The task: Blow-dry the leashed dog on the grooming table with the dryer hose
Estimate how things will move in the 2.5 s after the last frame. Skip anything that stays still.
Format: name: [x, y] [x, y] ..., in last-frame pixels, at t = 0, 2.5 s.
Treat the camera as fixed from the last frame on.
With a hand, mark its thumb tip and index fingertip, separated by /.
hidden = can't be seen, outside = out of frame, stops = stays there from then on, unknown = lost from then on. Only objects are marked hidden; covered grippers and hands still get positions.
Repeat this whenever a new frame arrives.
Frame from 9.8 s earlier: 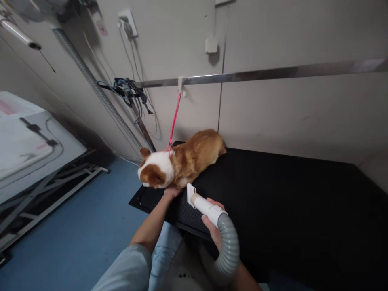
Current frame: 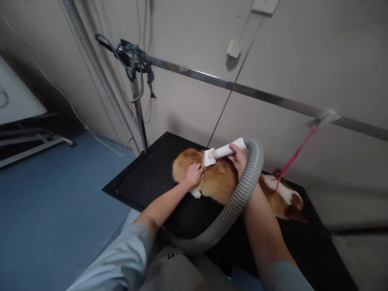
grey dryer hose with white nozzle: [230, 149] [275, 178]
tan and white corgi dog: [223, 179] [228, 185]
left hand: [204, 173]/[203, 172] [207, 171]/[204, 163]
right hand: [230, 144]/[231, 145] [274, 172]/[284, 169]

